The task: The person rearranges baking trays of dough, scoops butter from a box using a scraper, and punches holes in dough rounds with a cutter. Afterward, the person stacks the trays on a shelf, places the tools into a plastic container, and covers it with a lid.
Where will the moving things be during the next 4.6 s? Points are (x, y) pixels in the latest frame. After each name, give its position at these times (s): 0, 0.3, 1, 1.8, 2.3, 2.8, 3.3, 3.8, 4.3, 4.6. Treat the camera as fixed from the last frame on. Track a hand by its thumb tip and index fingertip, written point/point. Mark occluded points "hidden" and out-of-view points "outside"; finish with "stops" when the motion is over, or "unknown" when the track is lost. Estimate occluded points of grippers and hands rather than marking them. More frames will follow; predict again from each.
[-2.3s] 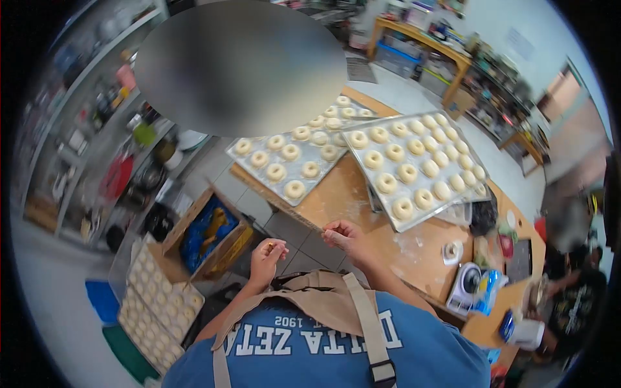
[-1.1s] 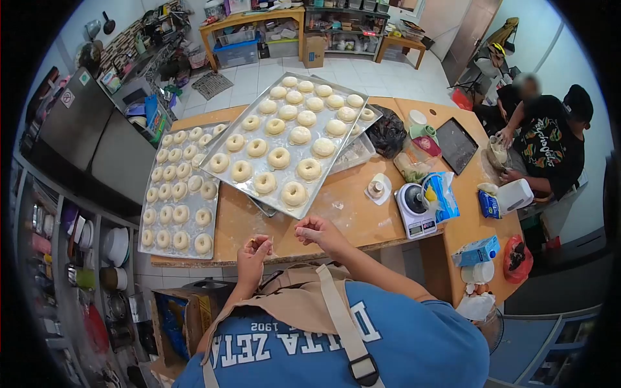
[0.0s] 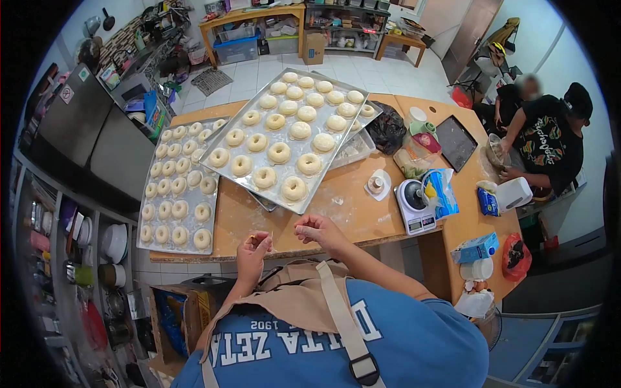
left hand: (268, 239)/(267, 235) (268, 238)/(267, 235) (267, 237)/(268, 234) (264, 233)/(268, 233) (278, 240)/(277, 235) (280, 228)/(283, 227) (288, 233)/(288, 230) (289, 235)/(287, 231) (286, 231)/(284, 227) (285, 229)/(283, 224)

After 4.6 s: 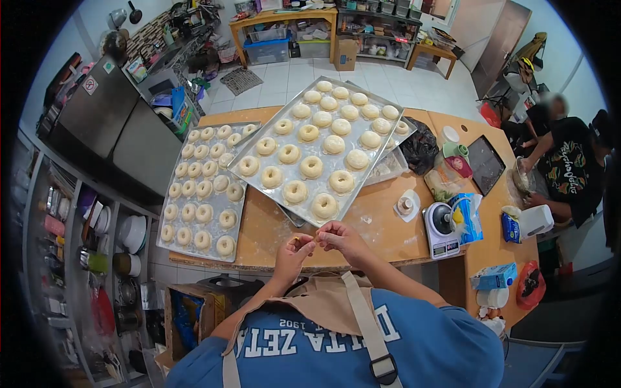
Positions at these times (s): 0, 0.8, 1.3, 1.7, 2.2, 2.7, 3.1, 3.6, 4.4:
cardboard box with blue liner: (192, 316) (192, 316) (192, 316) (192, 316) (192, 316) (192, 316) (192, 316) (195, 362) (187, 358)
left hand: (313, 244)/(311, 239) (301, 237)/(303, 237) (300, 244)/(302, 245) (296, 258)/(297, 255) (268, 283)/(264, 278) (206, 355)/(200, 350) outside outside (212, 370)/(199, 370)
right hand: (322, 234)/(320, 234) (323, 232)/(319, 230) (327, 232)/(324, 233) (326, 234)/(321, 233) (298, 258)/(297, 258) (238, 322)/(238, 324) (225, 344)/(212, 338) (218, 324)/(213, 321) (234, 315)/(225, 310)

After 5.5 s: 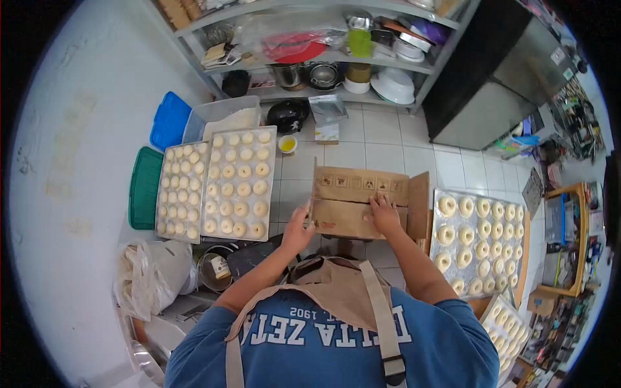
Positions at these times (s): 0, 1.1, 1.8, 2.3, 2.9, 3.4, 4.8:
cardboard box with blue liner: (361, 202) (375, 143) (391, 96) (394, 90) (407, 90) stops
dark plastic stool: (347, 246) (355, 185) (372, 140) (378, 135) (395, 141) stops
left hand: (313, 223)/(308, 202) (336, 161)/(351, 143) (356, 110)/(369, 97) (364, 107)/(375, 92) (368, 133)/(377, 117) (419, 184)/(431, 180) (512, 270)/(499, 264)
right hand: (367, 218)/(372, 197) (381, 170)/(374, 149) (396, 119)/(388, 103) (402, 113)/(394, 95) (406, 194)/(411, 190) (425, 275)/(429, 274) (453, 368)/(450, 363)

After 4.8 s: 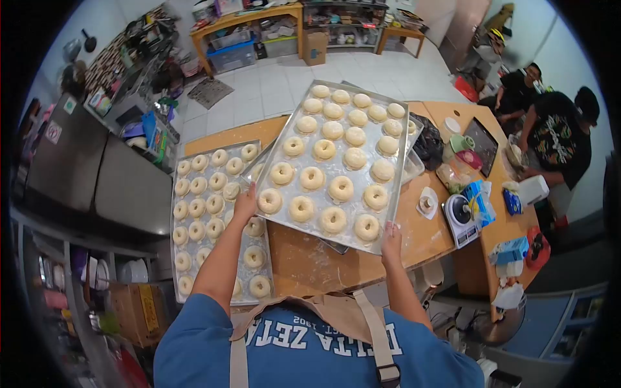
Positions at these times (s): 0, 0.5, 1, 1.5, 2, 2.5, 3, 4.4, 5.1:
metal tray of dough rings and unpunched rounds: (335, 163) (276, 250) (194, 387) outside (135, 348) (132, 335) (127, 331) (126, 324) (126, 324)
left hand: (251, 184)/(253, 198) (225, 315)/(239, 317) outside outside outside/(192, 386) (182, 376)/(191, 372) (173, 374)/(181, 371) (169, 361)/(169, 363) (171, 302)/(164, 295)
right hand: (390, 222)/(384, 225) (394, 238)/(386, 241) (263, 321)/(267, 319) (181, 340)/(188, 336) (156, 301)/(164, 298) (150, 292)/(158, 289) (146, 290)/(148, 279) (144, 283)/(143, 270) (309, 264)/(312, 265)

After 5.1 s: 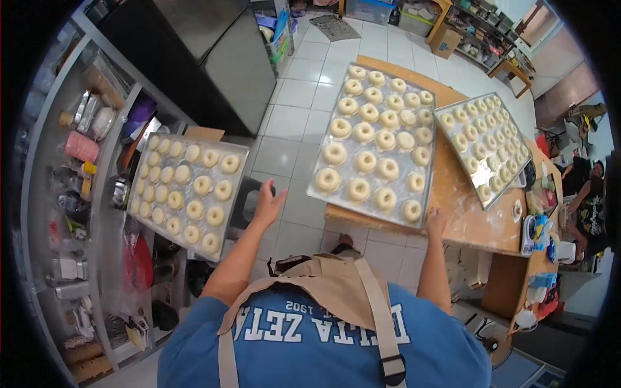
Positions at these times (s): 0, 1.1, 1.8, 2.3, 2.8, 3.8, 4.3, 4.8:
metal tray of dough rings: (376, 141) (334, 162) (188, 205) (183, 203) (184, 200) (182, 197) (188, 166) (188, 166)
left hand: (282, 190)/(271, 180) (257, 209)/(266, 214) (146, 249)/(158, 251) (139, 228)/(150, 231) (143, 222)/(146, 222) (139, 218)/(136, 217) (174, 180)/(164, 175) (380, 117)/(375, 101)
right hand: (434, 208)/(432, 211) (412, 183)/(407, 188) (256, 216)/(259, 220) (227, 243)/(227, 240) (221, 250)/(224, 249) (219, 245)/(224, 251) (343, 184)/(340, 186) (489, 205)/(487, 206)

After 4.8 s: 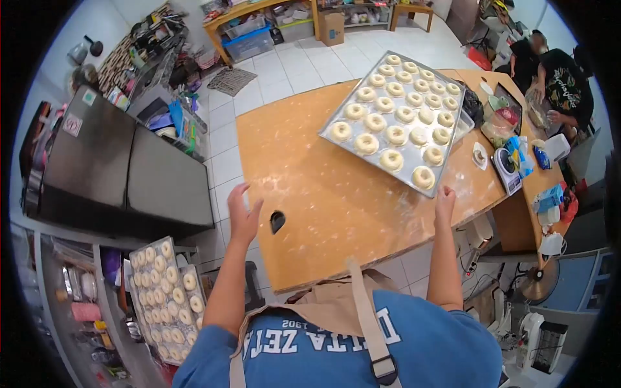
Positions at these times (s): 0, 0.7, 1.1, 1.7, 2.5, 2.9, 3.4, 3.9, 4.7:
metal tray of dough rings: (400, 118) (397, 120) (352, 159) (211, 302) (182, 347) (177, 338) stops
left hand: (259, 202)/(246, 189) (315, 124)/(314, 138) (273, 204)/(280, 214) (216, 350)/(226, 345) (240, 381)/(248, 374) (239, 375)/(245, 368) (237, 374)/(245, 366) stops
right hand: (439, 186)/(440, 186) (433, 188)/(426, 191) (423, 219)/(417, 223) (318, 267)/(321, 271) (214, 277)/(224, 278) (204, 272)/(212, 271) (206, 270)/(214, 270) (202, 270)/(210, 270) (201, 271)/(209, 270)

